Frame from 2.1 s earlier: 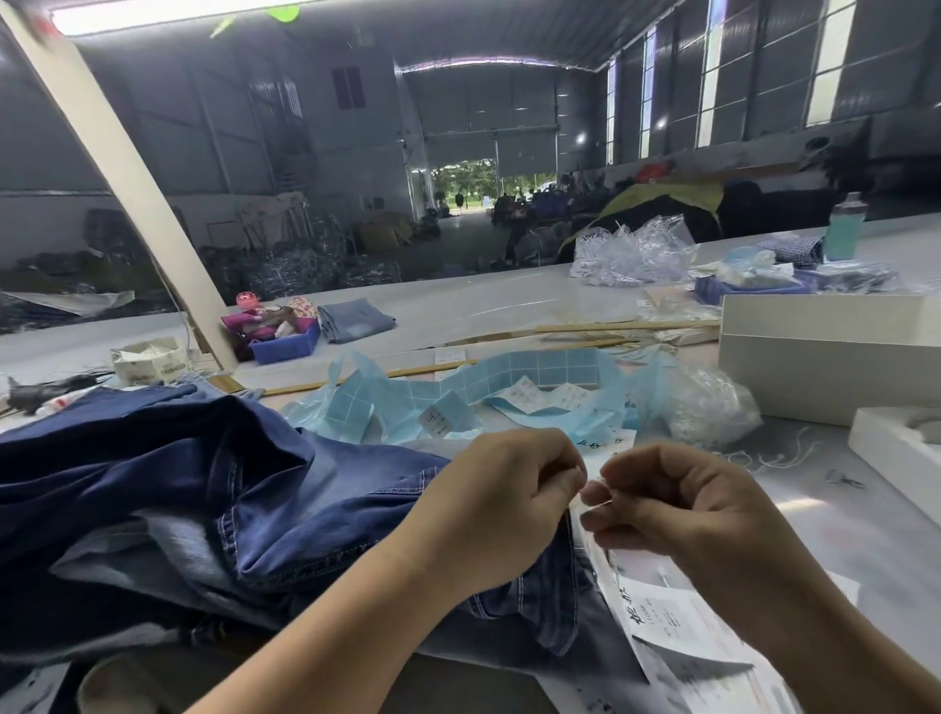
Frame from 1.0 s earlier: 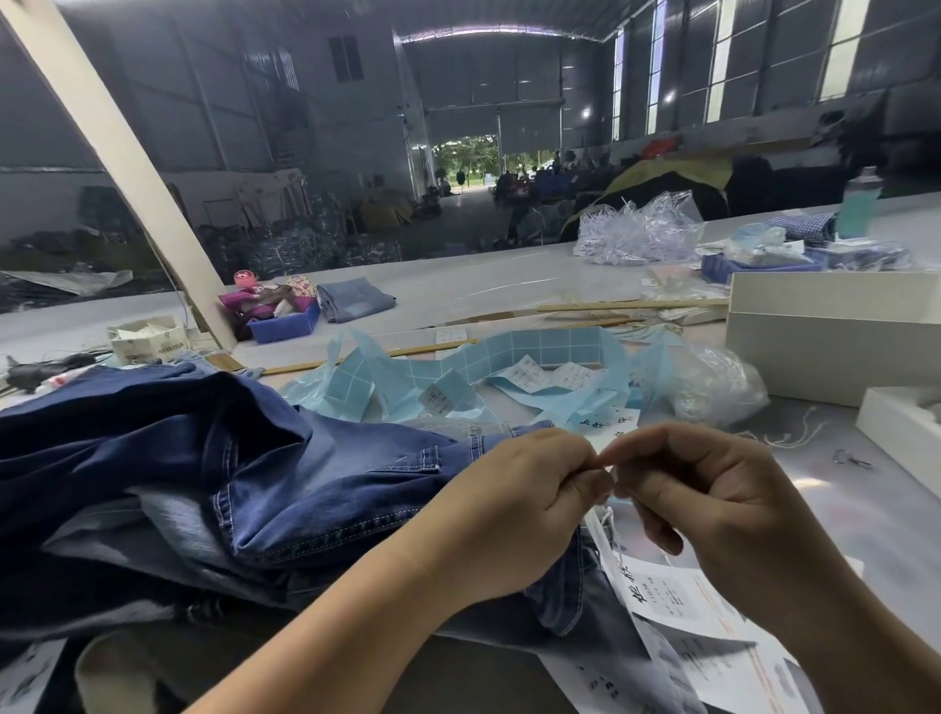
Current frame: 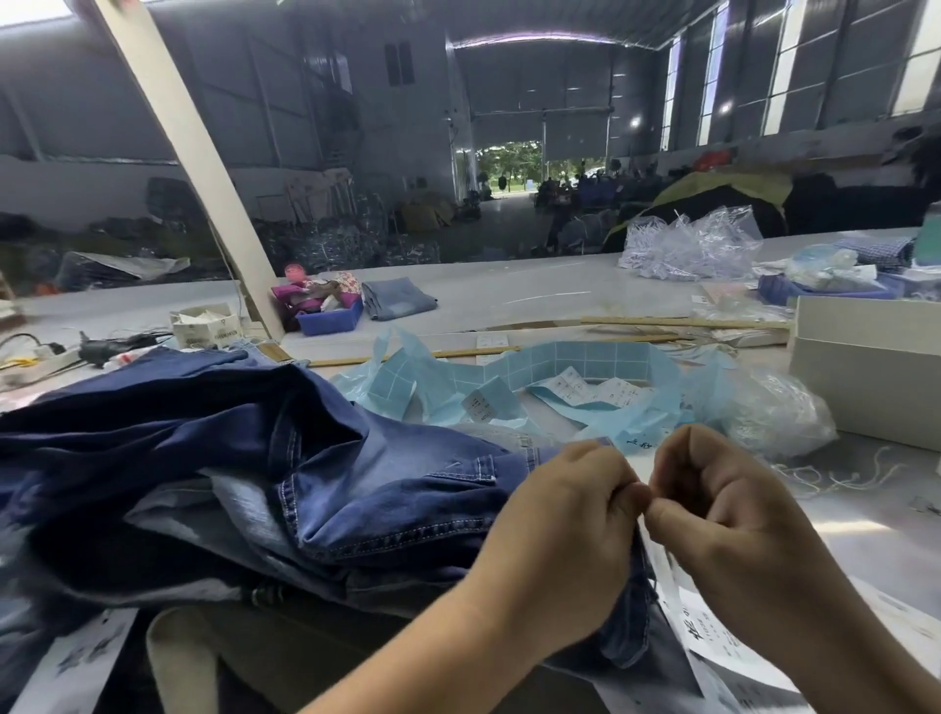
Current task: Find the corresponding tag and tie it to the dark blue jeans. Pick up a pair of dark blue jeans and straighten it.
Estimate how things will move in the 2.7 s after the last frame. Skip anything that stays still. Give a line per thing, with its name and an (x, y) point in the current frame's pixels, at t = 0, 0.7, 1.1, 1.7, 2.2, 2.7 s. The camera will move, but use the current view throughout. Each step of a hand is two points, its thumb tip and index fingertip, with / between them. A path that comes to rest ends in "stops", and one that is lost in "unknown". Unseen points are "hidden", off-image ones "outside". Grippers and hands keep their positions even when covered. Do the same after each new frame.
blue jeans with white stitching: (346, 471) (219, 424) (131, 438) (126, 437) (116, 433) (134, 445)
dark navy jeans: hidden (36, 416) (36, 416) (66, 414) (59, 413) (48, 322)
left hand: (640, 483)/(631, 511) (178, 353)/(168, 362) (129, 427)/(70, 415) (69, 442)/(76, 438) (138, 440)/(98, 435) (87, 310)/(88, 305)
right hand: (634, 507)/(661, 504) (267, 378)/(278, 375) (137, 420)/(148, 412) (135, 422)/(153, 424) (137, 425)/(159, 428) (145, 395)/(181, 339)

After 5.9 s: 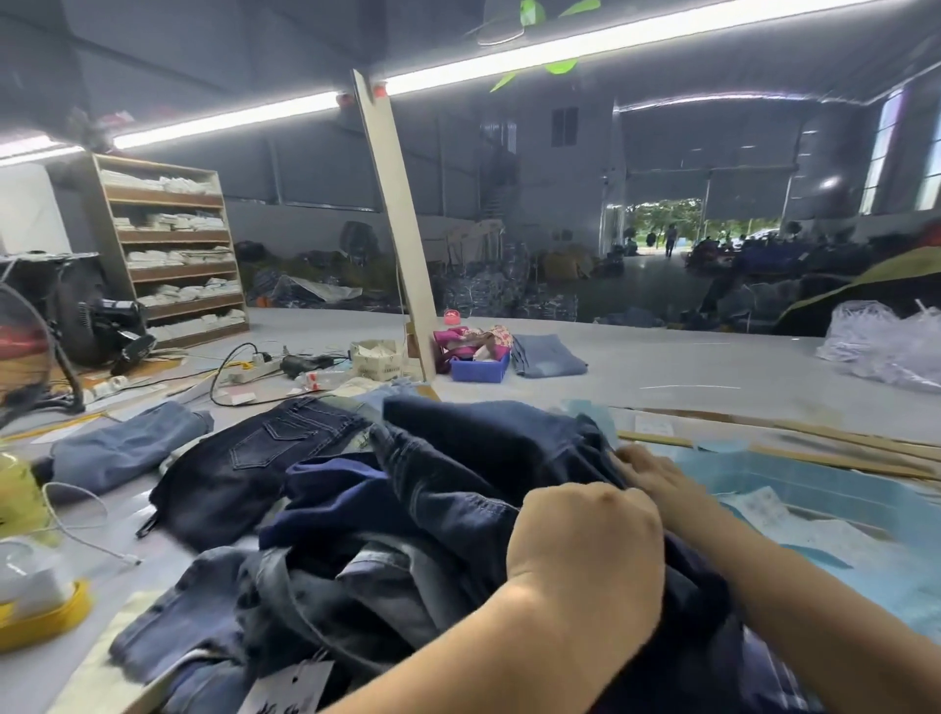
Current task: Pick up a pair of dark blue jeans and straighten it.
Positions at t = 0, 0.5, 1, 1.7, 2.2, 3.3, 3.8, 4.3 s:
dark navy jeans: (529, 471) (502, 461) (550, 500) (532, 452) (538, 537) (507, 507) (539, 537) (594, 552)
right hand: (588, 502)/(572, 442) (424, 536)/(485, 526) (551, 475)/(520, 468) (625, 475)/(602, 469) (630, 429)/(596, 484) (637, 540)/(584, 503) (663, 519)/(633, 502) (655, 500)/(649, 554)

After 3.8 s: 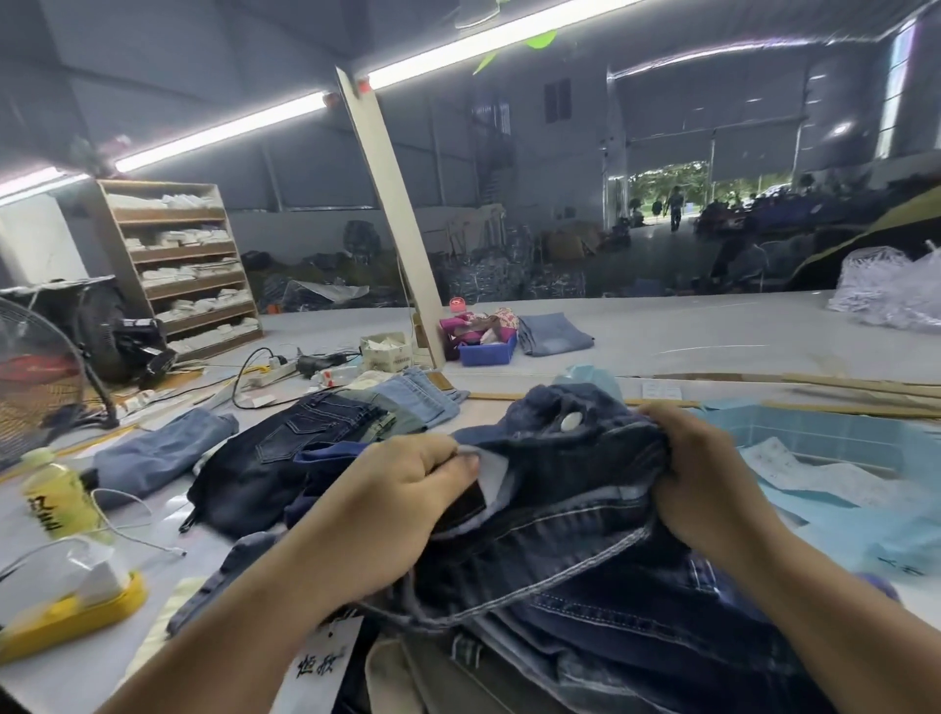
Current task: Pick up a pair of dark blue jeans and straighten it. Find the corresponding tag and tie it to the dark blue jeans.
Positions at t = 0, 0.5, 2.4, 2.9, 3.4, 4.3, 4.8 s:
dark navy jeans: (544, 493) (598, 495) (616, 516) (612, 498) (627, 491) stops
blue strip of white printed stickers: (816, 464) (816, 464) (816, 464) (816, 464) (794, 447) (760, 450) (746, 443)
left hand: (478, 444)/(450, 494) (626, 435)/(601, 461) (649, 551)/(591, 549) (676, 410)/(650, 398) (658, 481)/(656, 475) (669, 478)/(665, 460) (666, 449)/(674, 425)
right hand: (653, 463)/(624, 449) (622, 431)/(626, 483) (690, 501)/(683, 508) (634, 518)/(637, 531) (669, 430)/(663, 437) (689, 480)/(684, 491) (696, 470)/(689, 462)

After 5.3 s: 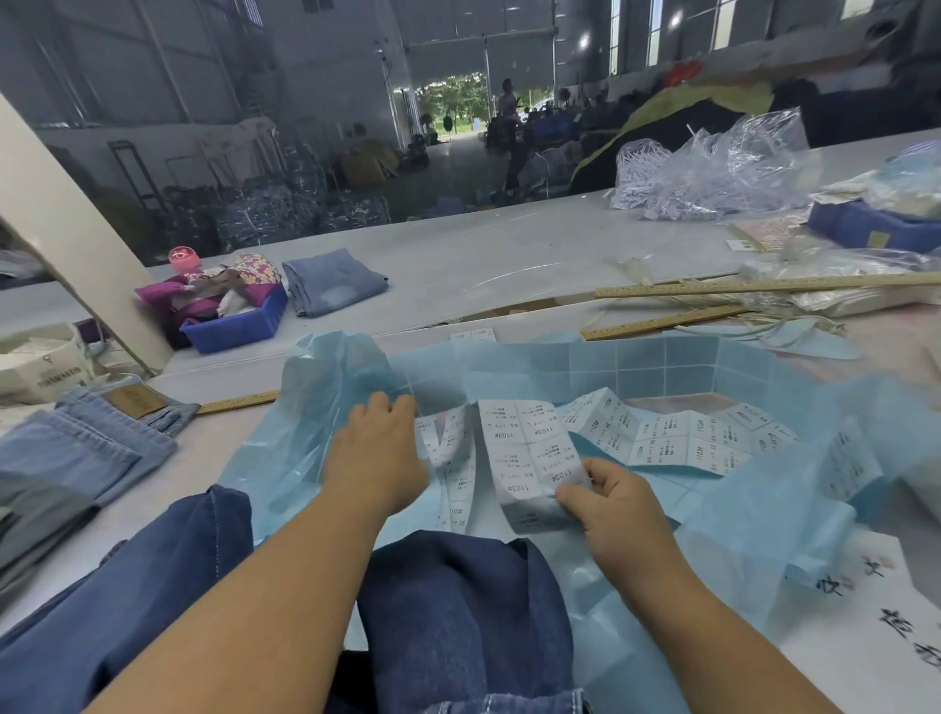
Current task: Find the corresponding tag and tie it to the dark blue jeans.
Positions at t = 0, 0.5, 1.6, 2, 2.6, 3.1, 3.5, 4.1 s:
dark navy jeans: (419, 626) (419, 626) (419, 626) (419, 626) (419, 626) (400, 657) (398, 659) (364, 672)
light blue label backing strip: (324, 405) (347, 420) (332, 449) (332, 449) (271, 456) (292, 423) (375, 414) (406, 407)
blue strip of white printed stickers: (588, 434) (597, 439) (629, 427) (618, 436) (585, 439) stops
left hand: (411, 449)/(411, 415) (319, 456)/(265, 436) (553, 465)/(544, 482) (511, 498)/(522, 459) (380, 399)/(381, 381) (387, 443)/(381, 442) (447, 483)/(388, 445) (389, 470)/(394, 465)
right hand: (560, 491)/(544, 486) (596, 517)/(586, 457) (576, 481)/(557, 467) (582, 471)/(563, 455) (540, 461)/(528, 442) (477, 619)/(457, 641) (461, 588)/(461, 594) (431, 649)/(416, 649)

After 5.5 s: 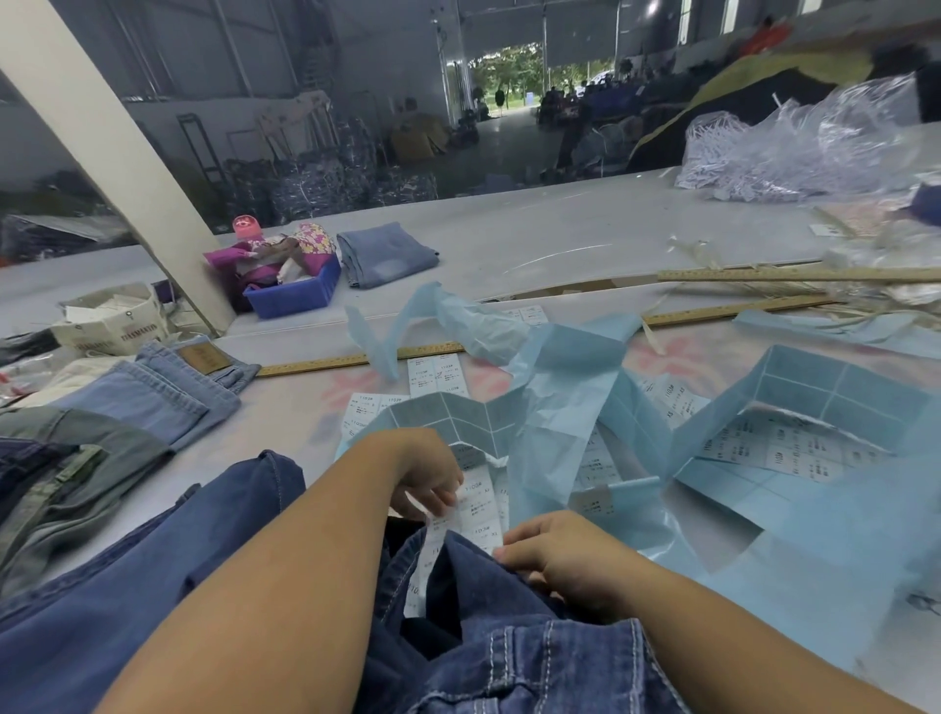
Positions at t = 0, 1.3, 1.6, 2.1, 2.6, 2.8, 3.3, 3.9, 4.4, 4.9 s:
dark navy jeans: (456, 633) (468, 616) (471, 617) (468, 630) (339, 587) stops
small white sticker label: hidden (512, 470) (518, 451) (527, 417) outside outside outside outside outside outside
left hand: (448, 493)/(461, 493) (505, 430)/(496, 418) (552, 509)/(534, 488) (526, 394)/(519, 401) outside outside outside/(909, 625) (935, 688)/(906, 635) outside outside
right hand: (488, 567)/(494, 568) (532, 518)/(530, 515) (532, 522)/(529, 513) (555, 551)/(563, 546) outside outside outside outside outside outside

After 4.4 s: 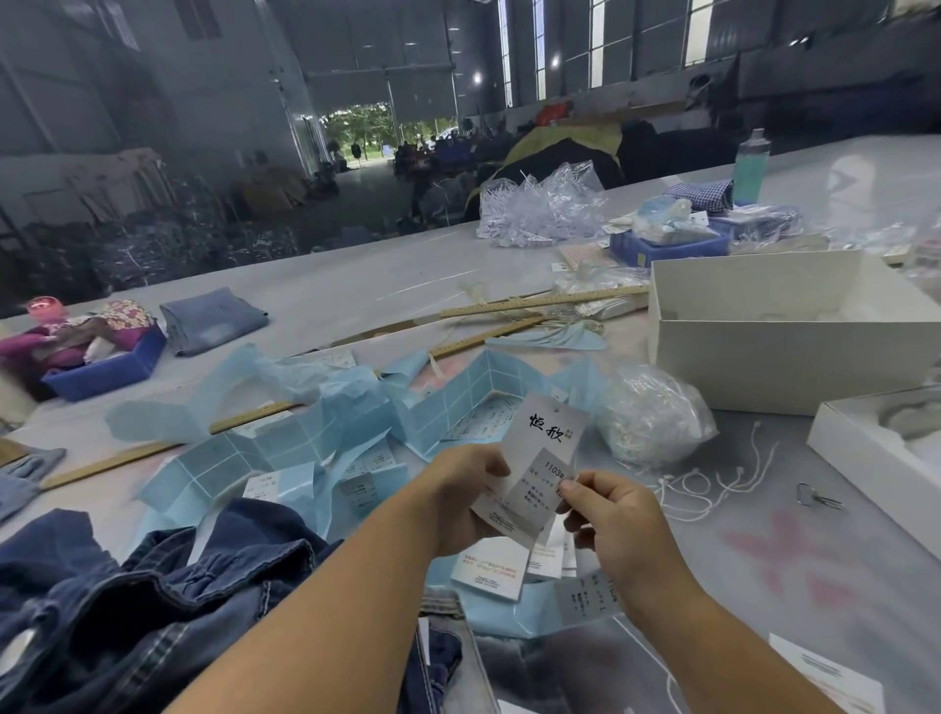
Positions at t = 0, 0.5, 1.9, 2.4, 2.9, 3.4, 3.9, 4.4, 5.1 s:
white hang tag with black characters: (532, 468) (524, 473) (548, 480) (542, 471) (560, 393) (457, 487) (515, 468) (495, 426) (110, 570)
small white sticker label: (544, 481) (541, 470) (548, 476) (541, 468) (560, 386) (537, 423) (513, 463) (495, 421) (112, 546)
thin white tag string: (679, 489) (679, 489) (670, 485) (639, 456) (612, 404) (458, 539) (539, 528) (423, 583) outside
left hand: (505, 474)/(525, 469) (500, 483)/(518, 478) (535, 486)/(542, 482) (513, 481)/(519, 475) (559, 430)/(568, 390) (449, 536)/(508, 536) (506, 493)/(512, 511) (492, 430)/(502, 448) (142, 603)/(156, 650)
right hand: (560, 484)/(546, 498) (564, 467)/(545, 480) (650, 502)/(658, 499) (630, 460)/(628, 475) (604, 383)/(587, 410) (470, 452)/(459, 510) (542, 499)/(545, 513) (619, 450)/(637, 495) (214, 582)/(180, 636)

